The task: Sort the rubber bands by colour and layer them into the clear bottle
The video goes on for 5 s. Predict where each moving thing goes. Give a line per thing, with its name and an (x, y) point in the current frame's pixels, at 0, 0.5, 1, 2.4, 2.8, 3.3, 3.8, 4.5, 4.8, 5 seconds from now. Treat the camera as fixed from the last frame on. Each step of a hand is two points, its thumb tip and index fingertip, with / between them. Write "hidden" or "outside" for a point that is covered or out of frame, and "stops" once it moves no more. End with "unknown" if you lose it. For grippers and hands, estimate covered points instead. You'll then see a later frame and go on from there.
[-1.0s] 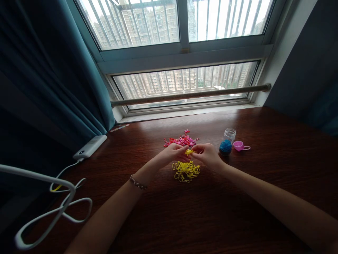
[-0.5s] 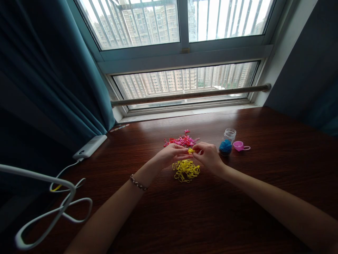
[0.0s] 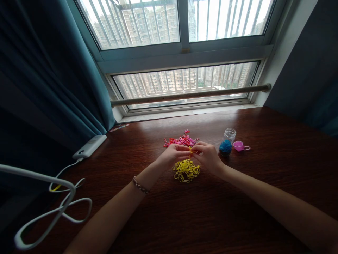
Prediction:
small bunch of yellow rubber bands: (191, 152) (190, 152) (190, 150) (190, 151) (190, 152) (190, 155) (209, 130) (230, 129) stops
left hand: (192, 154)/(193, 150) (191, 151)/(194, 150) (190, 150)/(190, 149) (192, 152)/(192, 150) (193, 154)/(191, 146) (192, 161)/(193, 144) (192, 156)/(193, 151) (191, 152)/(190, 151) (191, 152)/(191, 152) (193, 151)/(193, 151)
right hand: (193, 153)/(191, 153) (192, 152)/(191, 153) (191, 151)/(188, 149) (192, 151)/(190, 151) (191, 154)/(188, 152) (194, 156)/(191, 157) (211, 132)/(209, 130) (232, 129)/(229, 128) stops

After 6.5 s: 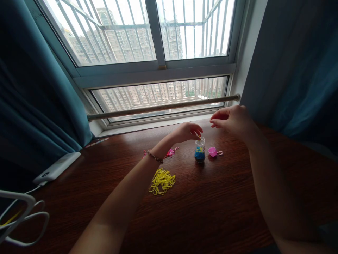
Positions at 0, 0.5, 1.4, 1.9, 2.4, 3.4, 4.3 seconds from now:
small bunch of yellow rubber bands: hidden hidden (168, 176) (168, 167) (198, 134) hidden (198, 149)
left hand: (201, 139)/(204, 135) (188, 143)/(187, 142) (152, 186)/(155, 179) (153, 183)/(155, 177) (153, 183)/(155, 176) (154, 184)/(155, 176) (155, 182)/(157, 174)
right hand: (210, 121)/(210, 121) (207, 126)/(205, 125) (172, 179)/(170, 181) (170, 169)/(168, 169) (199, 138)/(198, 137) unknown

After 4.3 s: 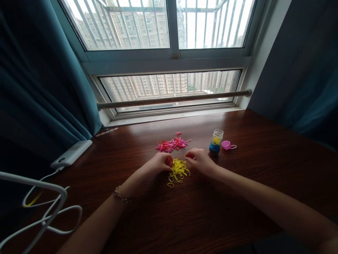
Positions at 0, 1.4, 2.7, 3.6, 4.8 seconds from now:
small bunch of yellow rubber bands: hidden (181, 163) (182, 162) (184, 160) (207, 128)
left hand: (173, 171)/(173, 164) (180, 164)/(181, 164) (182, 161)/(181, 161) (185, 161)/(184, 159) (205, 129)/(205, 128)
right hand: (187, 158)/(186, 159) (181, 167)/(182, 162) (184, 161)/(182, 161) (185, 160)/(185, 159) (182, 167)/(181, 168)

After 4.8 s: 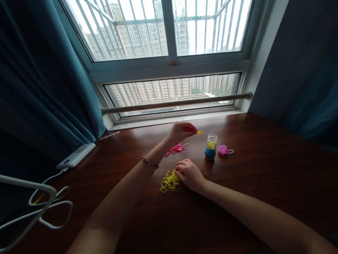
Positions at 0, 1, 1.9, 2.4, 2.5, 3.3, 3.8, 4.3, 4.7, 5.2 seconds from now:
small bunch of yellow rubber bands: (199, 133) (212, 144) hidden hidden hidden hidden hidden hidden hidden hidden
small bunch of yellow rubber bands: hidden hidden (171, 176) (171, 175) (171, 175) (175, 169) (172, 175) (173, 175) (172, 174) (169, 176)
left hand: (197, 134)/(197, 133) (201, 142)/(203, 142) (168, 176)/(172, 173) (169, 179)/(172, 176) (169, 178)/(171, 176) (169, 176)/(170, 176) (169, 177)/(173, 174) (170, 178)/(173, 176) (171, 179)/(172, 177) (170, 181)/(174, 173)
right hand: (175, 172)/(175, 172) (177, 169)/(175, 171) (174, 180)/(172, 177) (174, 174)/(173, 175) (173, 174)/(173, 175) (176, 169)/(176, 169) (174, 175)/(174, 175) (175, 179)/(174, 176) (176, 174)/(174, 174) (173, 176)/(170, 176)

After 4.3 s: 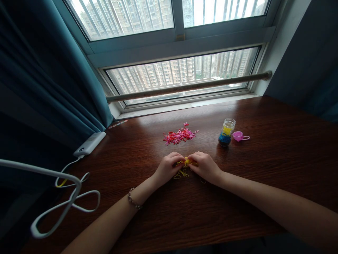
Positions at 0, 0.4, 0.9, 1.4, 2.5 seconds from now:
small bunch of yellow rubber bands: (187, 161) (186, 160) (184, 162) (184, 160) (195, 140)
right hand: (189, 164)/(188, 162) (190, 160)/(188, 160) (189, 162)/(186, 162) (189, 162)/(186, 162) (203, 140)/(199, 140)

